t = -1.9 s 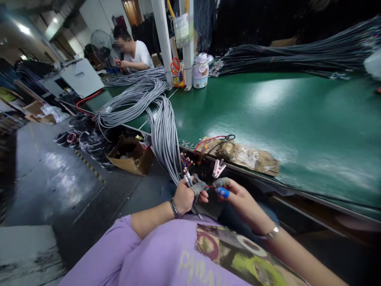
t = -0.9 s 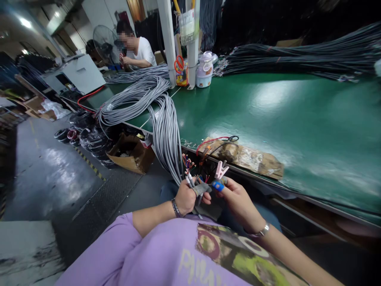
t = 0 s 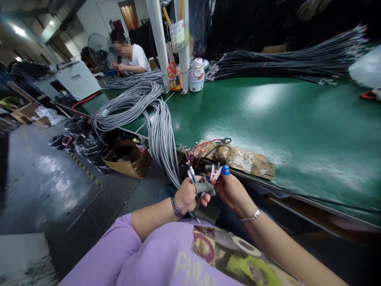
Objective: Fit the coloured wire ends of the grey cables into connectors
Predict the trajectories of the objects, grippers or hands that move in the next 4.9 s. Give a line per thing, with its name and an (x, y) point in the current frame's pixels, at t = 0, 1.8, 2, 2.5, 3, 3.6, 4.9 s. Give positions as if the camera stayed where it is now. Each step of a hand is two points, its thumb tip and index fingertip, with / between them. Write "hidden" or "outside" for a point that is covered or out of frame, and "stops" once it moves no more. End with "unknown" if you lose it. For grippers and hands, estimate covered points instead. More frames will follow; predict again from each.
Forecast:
grey cables with coloured wire ends: (192, 174) (191, 183) (189, 183) (192, 182) (194, 182) (192, 183) (163, 190)
left hand: (215, 184)/(210, 188) (212, 187)/(209, 194) (211, 187)/(208, 193) (212, 183)/(209, 190) (213, 185)/(210, 192) (209, 186)/(211, 189) (181, 196)/(187, 195)

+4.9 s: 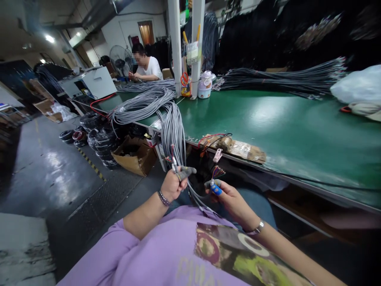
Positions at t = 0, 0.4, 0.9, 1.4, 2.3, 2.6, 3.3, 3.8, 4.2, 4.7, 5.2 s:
grey cables with coloured wire ends: (176, 167) (196, 175) (201, 177) (197, 173) (201, 173) (202, 174) (198, 171) (198, 171) (195, 171) (200, 173) (200, 166)
left hand: (192, 169)/(195, 172) (209, 175)/(207, 181) (214, 183)/(209, 187) (211, 178)/(207, 185) (214, 177)/(207, 185) (214, 178)/(208, 185) (210, 176)/(205, 182) (211, 176)/(205, 185) (208, 173)/(204, 183) (213, 177)/(206, 185) (216, 168)/(210, 177)
right hand: (212, 186)/(208, 189) (206, 185)/(208, 190) (209, 174)/(209, 179) (220, 167)/(215, 174) (209, 173)/(210, 177) (210, 174)/(211, 178) (208, 170)/(208, 173) (209, 171)/(207, 174) (209, 172)/(211, 177) (209, 169)/(211, 175) (223, 157)/(216, 165)

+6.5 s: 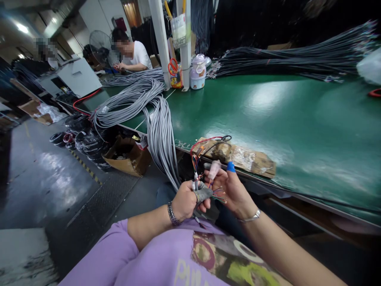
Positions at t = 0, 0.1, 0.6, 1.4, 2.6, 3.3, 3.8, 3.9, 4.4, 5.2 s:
left hand: (214, 187)/(207, 197) (213, 187)/(207, 196) (215, 183)/(211, 193) (211, 185)/(206, 195) (208, 181)/(204, 189) (207, 188)/(203, 197) (212, 192)/(206, 199) (210, 190)/(205, 198) (214, 182)/(207, 190) (213, 194)/(208, 200)
right hand: (226, 162)/(210, 169) (223, 162)/(209, 168) (221, 162)/(207, 170) (221, 162)/(209, 168) (220, 162)/(208, 170) (223, 174)/(214, 184) (208, 183)/(211, 188) (213, 177)/(215, 183) (223, 162)/(210, 174) (213, 183)/(211, 188)

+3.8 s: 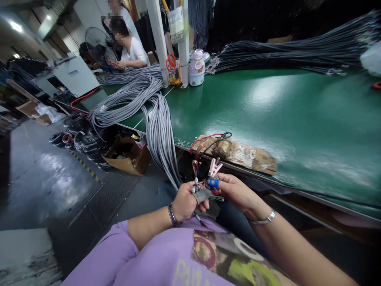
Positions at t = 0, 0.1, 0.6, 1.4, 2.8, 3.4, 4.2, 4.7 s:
grey cables with coloured wire ends: (196, 184) (193, 184) (195, 176) (198, 186) (189, 180) (189, 181) (188, 175) (194, 174)
left hand: (213, 191)/(207, 198) (210, 188)/(206, 196) (214, 180)/(207, 188) (213, 192)/(209, 198) (204, 183)/(203, 192) (203, 185)/(201, 191) (206, 181)/(203, 188) (212, 180)/(209, 186)
right hand: (209, 181)/(212, 186) (214, 175)/(215, 181) (224, 159)/(211, 172) (213, 182)/(212, 186) (208, 184)/(212, 189) (204, 181)/(206, 186) (227, 163)/(213, 171) (224, 161)/(207, 171)

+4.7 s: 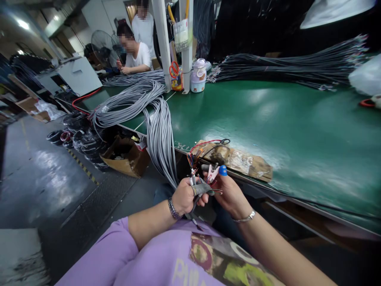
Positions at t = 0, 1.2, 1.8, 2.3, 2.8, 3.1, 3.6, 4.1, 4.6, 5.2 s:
grey cables with coloured wire ends: (193, 178) (192, 182) (195, 178) (190, 180) (191, 181) (190, 187) (188, 186) (190, 185) (193, 180) (196, 177)
left hand: (210, 184)/(206, 190) (210, 188)/(205, 196) (213, 184)/(207, 191) (206, 182)/(203, 190) (206, 185)/(203, 192) (203, 191)/(200, 197) (202, 189)/(199, 196) (205, 191)/(202, 197) (211, 184)/(206, 191) (214, 183)/(209, 190)

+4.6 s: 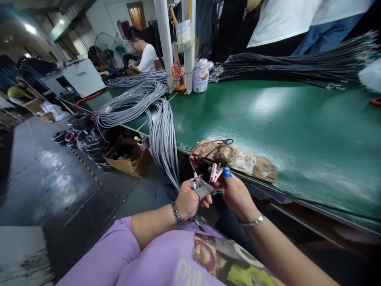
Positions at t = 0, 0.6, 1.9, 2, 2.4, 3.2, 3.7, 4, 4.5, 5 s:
grey cables with coloured wire ends: (196, 180) (199, 177) (198, 181) (198, 181) (192, 187) (192, 186) (197, 192) (187, 185) (195, 190) (188, 186)
left hand: (213, 185)/(208, 192) (217, 183)/(212, 191) (215, 185)/(211, 192) (214, 186)/(210, 192) (207, 191)/(202, 199) (208, 193)/(203, 199) (212, 201)/(206, 205) (203, 189)/(201, 195) (211, 198)/(206, 203) (203, 191)/(200, 196)
right hand: (226, 167)/(215, 178) (225, 164)/(210, 176) (223, 164)/(209, 174) (223, 165)/(210, 173) (221, 183)/(216, 193) (218, 184)/(215, 192) (204, 192)/(208, 197) (205, 187)/(211, 195) (202, 191)/(205, 197) (209, 185)/(209, 189)

